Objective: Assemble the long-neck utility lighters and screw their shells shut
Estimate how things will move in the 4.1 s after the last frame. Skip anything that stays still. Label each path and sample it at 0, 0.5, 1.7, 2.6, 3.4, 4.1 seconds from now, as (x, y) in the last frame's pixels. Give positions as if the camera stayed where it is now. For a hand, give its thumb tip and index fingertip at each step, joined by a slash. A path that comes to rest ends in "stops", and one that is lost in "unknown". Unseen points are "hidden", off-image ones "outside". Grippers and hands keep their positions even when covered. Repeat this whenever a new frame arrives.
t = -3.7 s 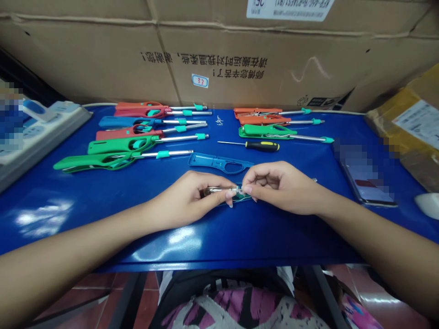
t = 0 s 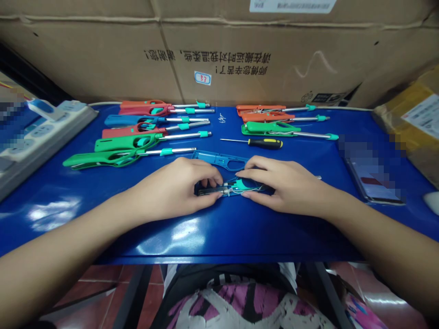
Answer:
blue lighter body with metal neck: (239, 187) (240, 188) (244, 182) stops
left hand: (219, 194)/(223, 189) (224, 194)/(225, 191) (218, 183)/(220, 179) (228, 188)/(244, 181) (222, 187)/(244, 186) (223, 187)/(244, 185)
right hand: (246, 195)/(237, 178) (247, 195)/(239, 180) (273, 186)/(274, 182) (258, 183)/(255, 184) (261, 184)/(252, 185) (259, 184)/(253, 187)

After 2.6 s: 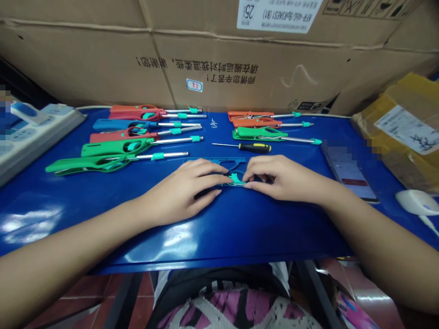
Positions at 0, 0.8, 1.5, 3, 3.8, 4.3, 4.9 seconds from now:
left hand: (219, 191)/(235, 184) (214, 190)/(235, 189) (214, 191)/(235, 188) (212, 195)/(236, 192) (217, 197)/(232, 192) (218, 193)/(233, 185) (196, 170)/(202, 170)
right hand: (248, 186)/(245, 187) (251, 187)/(243, 188) (249, 187)/(243, 190) (251, 188)/(243, 191) (251, 188)/(244, 191) (251, 186)/(245, 189) (248, 169)/(235, 166)

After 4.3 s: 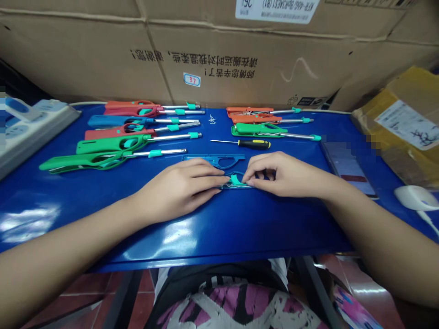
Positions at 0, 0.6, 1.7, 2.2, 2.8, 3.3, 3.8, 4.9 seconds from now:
blue lighter body with metal neck: (235, 182) (233, 181) (236, 182) (234, 184) (234, 180) (233, 178) (231, 171) (232, 169)
blue lighter shell cover: (215, 161) (215, 161) (227, 179) (225, 181) (225, 178) (225, 177) (222, 171) (224, 168)
left hand: (217, 191)/(231, 182) (194, 167)/(200, 167) (213, 190)/(218, 177) (209, 191)/(215, 179) (205, 187)/(212, 175) (217, 185)/(212, 186) (215, 173)/(206, 181) (217, 167)/(222, 164)
right hand: (250, 182)/(244, 186) (247, 166)/(233, 163) (238, 190)/(231, 174) (234, 191)/(226, 174) (237, 186)/(228, 167) (239, 182)/(233, 179) (243, 172)/(236, 166) (241, 172)/(235, 170)

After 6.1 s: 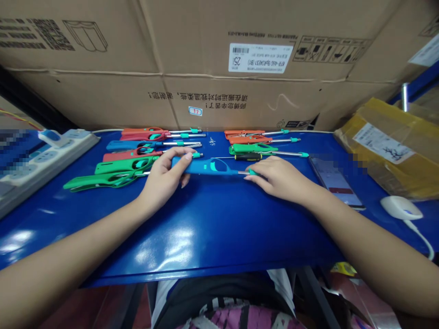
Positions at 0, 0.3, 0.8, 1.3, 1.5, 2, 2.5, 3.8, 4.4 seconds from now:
blue lighter body with metal neck: (217, 169) (223, 178) (220, 183) (221, 180) (225, 177) (230, 180) (229, 183) (249, 199) (249, 199)
blue lighter shell cover: (209, 167) (213, 177) (210, 182) (212, 179) (215, 177) (220, 181) (217, 184) (236, 200) (236, 200)
black and yellow screwdriver: (242, 156) (242, 156) (242, 156) (242, 156) (242, 156) (242, 156) (240, 158) (251, 145) (237, 162)
small silver screw: hidden hidden hidden hidden hidden hidden hidden (226, 183) (215, 196)
left hand: (195, 156)/(197, 154) (215, 181)/(214, 174) (212, 180)/(210, 181) (216, 180)/(213, 179) (214, 172)/(210, 177) (213, 188)/(217, 176) (207, 192)/(208, 181) (224, 212)/(226, 193) (218, 197)/(222, 181)
right hand: (245, 178)/(250, 179) (241, 184)/(238, 179) (239, 190)/(247, 192) (241, 186)/(239, 184) (243, 181)/(246, 182) (260, 171)/(247, 163) (252, 165)/(256, 158) (282, 113)/(273, 132) (268, 131)/(259, 147)

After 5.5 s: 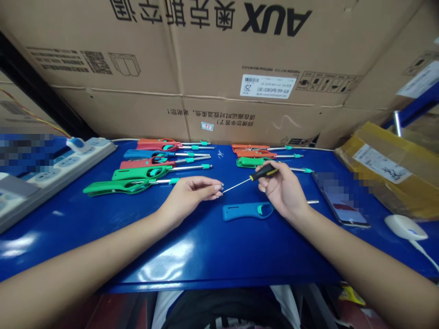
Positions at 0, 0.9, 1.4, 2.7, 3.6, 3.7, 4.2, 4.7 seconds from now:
black and yellow screwdriver: (259, 174) (257, 169) (255, 169) (246, 180) (246, 185) (245, 186) (238, 187) (245, 188)
small silver screw: (222, 193) (217, 182) (217, 180) (220, 213) stops
left hand: (225, 189)/(221, 185) (218, 178)/(219, 181) (217, 178)/(219, 181) (230, 225)/(234, 205) (231, 221)/(235, 207) stops
right hand: (269, 161)/(267, 165) (268, 162)/(267, 163) (267, 163)/(267, 163) (240, 163)/(247, 165) (241, 173)/(248, 171) (238, 175)/(246, 171) (235, 192)/(227, 165) (235, 192)/(237, 176)

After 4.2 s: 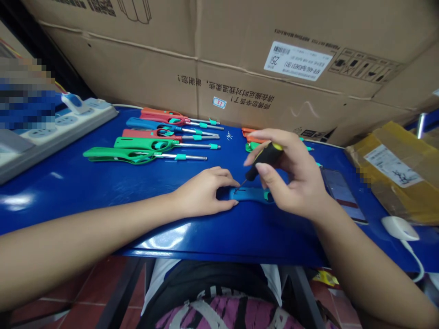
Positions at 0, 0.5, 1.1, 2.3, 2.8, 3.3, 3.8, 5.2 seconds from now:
blue lighter body with metal neck: (264, 196) (264, 196) (265, 196) (265, 196) (265, 195) (265, 195) (265, 195) (248, 190)
blue lighter shell cover: (252, 194) (253, 194) (253, 195) (252, 195) (254, 194) (254, 194) (254, 194) (237, 192)
black and yellow screwdriver: (258, 166) (264, 169) (262, 171) (267, 179) (266, 170) (271, 172) (268, 166) (266, 161)
right hand: (253, 171)/(250, 140) (252, 172)/(258, 155) (262, 170)/(252, 155) (260, 178)/(255, 162) (274, 167)/(254, 151) (263, 172)/(263, 165) (274, 163)/(258, 141) (256, 181)/(254, 144)

